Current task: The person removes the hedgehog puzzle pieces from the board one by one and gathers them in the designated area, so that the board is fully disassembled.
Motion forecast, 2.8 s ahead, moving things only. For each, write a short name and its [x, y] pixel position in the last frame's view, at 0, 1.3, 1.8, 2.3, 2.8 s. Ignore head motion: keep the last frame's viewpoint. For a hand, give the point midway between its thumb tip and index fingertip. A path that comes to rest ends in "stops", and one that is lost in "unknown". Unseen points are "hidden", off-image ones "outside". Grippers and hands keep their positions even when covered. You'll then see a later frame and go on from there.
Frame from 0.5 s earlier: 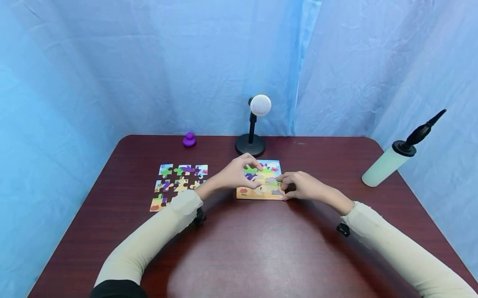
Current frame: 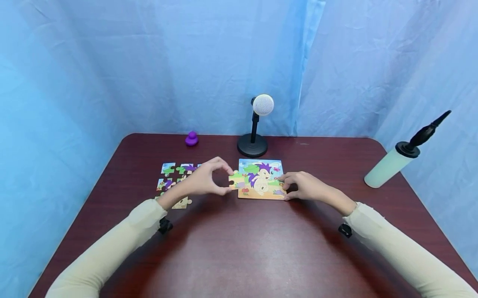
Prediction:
yellow-green corner puzzle piece: [238, 180] [202, 201] [202, 201] [201, 201] hidden
left hand: [236, 182] [203, 201] stops

